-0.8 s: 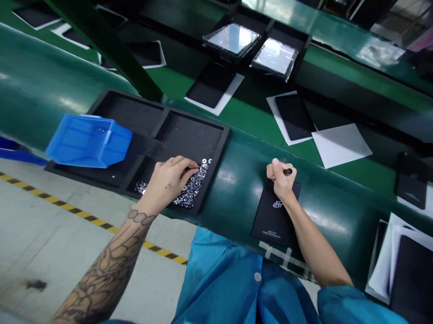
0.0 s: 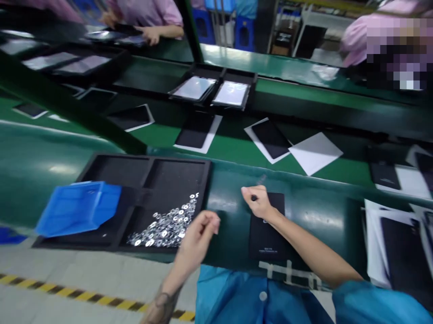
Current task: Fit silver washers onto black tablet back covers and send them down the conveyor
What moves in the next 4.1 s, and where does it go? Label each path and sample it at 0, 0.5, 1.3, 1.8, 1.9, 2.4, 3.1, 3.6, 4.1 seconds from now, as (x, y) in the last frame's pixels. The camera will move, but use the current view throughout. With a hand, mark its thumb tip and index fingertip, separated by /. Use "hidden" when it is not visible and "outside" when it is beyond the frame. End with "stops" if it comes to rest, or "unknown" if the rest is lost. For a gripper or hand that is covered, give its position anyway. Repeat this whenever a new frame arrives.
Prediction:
black tablet back cover: (267, 229) (277, 226) (353, 163) stops
black tablet back cover: (272, 139) (272, 139) (272, 139) (280, 142) (282, 139) (299, 222) (282, 233) stops
black pen-like tool with cream tip: (254, 197) (312, 248) (315, 151) (293, 139) (296, 136) (299, 164) (305, 214) (302, 210) (305, 189)
silver washer: hidden hidden hidden (262, 234) (262, 232) (242, 216) (265, 195) hidden hidden
left hand: (218, 216)/(217, 223) (274, 254)/(275, 259) (262, 227)/(261, 229) (257, 225)/(258, 225) (257, 225)/(258, 223) (243, 212)/(241, 211) (268, 196)/(267, 196) (278, 186)/(273, 185) (279, 179)/(273, 184)
right hand: (244, 190)/(256, 203) (298, 244)/(294, 235) (309, 154)/(311, 149) (290, 144)/(291, 138) (293, 141)/(292, 135) (292, 255)/(292, 254) (293, 206)/(291, 206) (293, 206)/(289, 207) (293, 178)/(296, 196)

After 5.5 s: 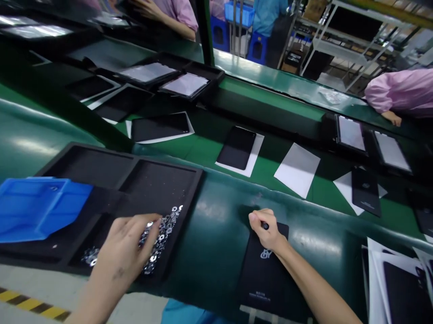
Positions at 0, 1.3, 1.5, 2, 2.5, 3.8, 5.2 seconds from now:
black tablet back cover: (265, 265) (276, 268) (292, 241) (314, 185) (370, 212) stops
black tablet back cover: (237, 148) (237, 148) (237, 148) (237, 148) (262, 160) (269, 267) (269, 267)
black pen-like tool with cream tip: (264, 225) (304, 292) (318, 279) (301, 176) hidden (304, 230) (305, 234)
silver washer: hidden (265, 218) (280, 196) hidden hidden hidden hidden
silver washer: hidden hidden (254, 266) (209, 256) (217, 260) (256, 229) hidden
left hand: (161, 224)/(161, 222) (260, 301)/(265, 304) (247, 268)/(250, 271) (205, 263)/(209, 258) (211, 264)/(217, 259) (256, 228)/(250, 228) (249, 224)/(254, 216)
right hand: (249, 214)/(262, 227) (290, 285)/(286, 265) (307, 255)/(302, 237) (293, 174)/(293, 175) (272, 157)/(275, 153) (317, 212)/(310, 211) (311, 213)/(307, 215)

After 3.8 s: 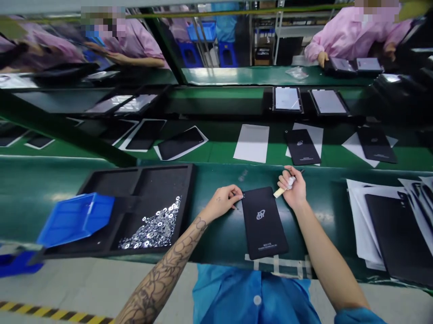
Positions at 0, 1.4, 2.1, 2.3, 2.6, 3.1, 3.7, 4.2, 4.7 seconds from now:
black pen-like tool with cream tip: (286, 185) (286, 188) (286, 186) (287, 187) (260, 182) (257, 182) (256, 182) (240, 185) hidden
left hand: (245, 195)/(242, 198) (242, 197)/(244, 189) (246, 200)/(246, 189) (246, 197)/(244, 185) (240, 195)/(237, 192) (167, 224)/(171, 225) (151, 219)/(150, 215) (234, 219)/(240, 216) (240, 220)/(247, 216)
right hand: (291, 167)/(287, 169) (287, 170)/(285, 173) (285, 171)/(284, 173) (288, 167)/(292, 174) (275, 158)/(269, 182) (265, 166)/(262, 188) (261, 167)/(261, 188) (237, 177)/(246, 194) (232, 185)/(243, 198)

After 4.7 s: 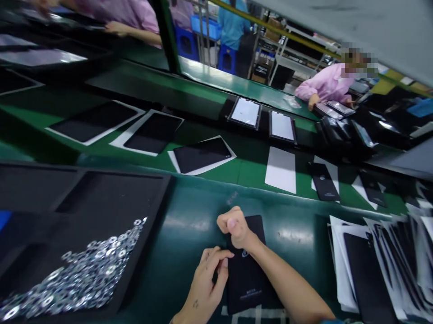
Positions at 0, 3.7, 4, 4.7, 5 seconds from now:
black tablet back cover: (202, 155) (283, 233) (246, 268) (246, 259) (246, 259)
black pen-like tool with cream tip: hidden (280, 217) (223, 251) (278, 216) (278, 215)
silver washer: hidden hidden (188, 259) (230, 222) (231, 221)
left hand: (223, 261)/(232, 255) (181, 273)/(185, 260) (183, 265)/(184, 255) (229, 222)/(229, 223) (229, 221)/(228, 222)
right hand: (229, 222)/(234, 233) (271, 215)/(273, 218) (220, 253)/(222, 246) (281, 197)/(278, 201) (279, 197)/(275, 201)

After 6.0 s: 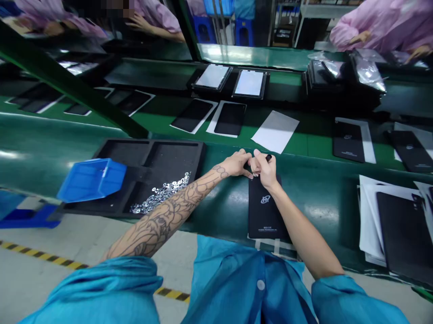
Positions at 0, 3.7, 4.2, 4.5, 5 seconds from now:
black tablet back cover: (265, 207) hidden hidden hidden (326, 136)
black pen-like tool with cream tip: (264, 162) hidden hidden hidden (284, 134)
silver washer: hidden hidden (240, 195) (229, 204) (232, 206)

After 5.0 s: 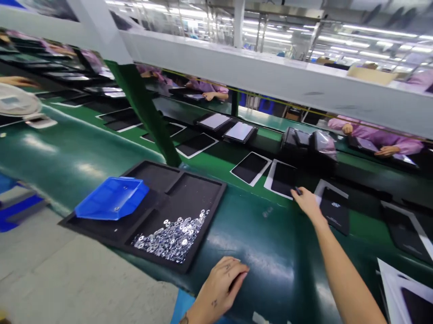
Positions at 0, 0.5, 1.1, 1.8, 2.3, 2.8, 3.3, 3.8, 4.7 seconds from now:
black tablet back cover: (286, 179) (293, 181) (290, 269) (278, 279) stops
white liner sheet: (280, 179) (280, 179) (280, 179) (280, 179) (324, 195) (298, 189) (303, 191) stops
black pen-like tool with cream tip: (299, 192) (292, 221) (274, 299) (338, 245) (326, 207) (294, 197) (298, 200) (277, 227) (273, 231)
silver washer: (243, 265) (246, 269) (256, 240) (262, 236) (261, 234) hidden hidden hidden hidden
left hand: (243, 275)/(250, 275) (241, 275)/(247, 267) (253, 241)/(250, 242) (262, 237)/(260, 239) (262, 234)/(260, 236) (261, 239)/(263, 229) (262, 238)/(261, 230) (209, 218)/(208, 216) (145, 228)/(154, 222)
right hand: (296, 194)/(299, 193) (302, 186)/(304, 184) (276, 298)/(274, 288) (328, 231)/(323, 228) (320, 210)/(320, 203) (290, 200)/(291, 194) (291, 196)/(287, 197) (270, 213)/(276, 236) (259, 225)/(268, 240)

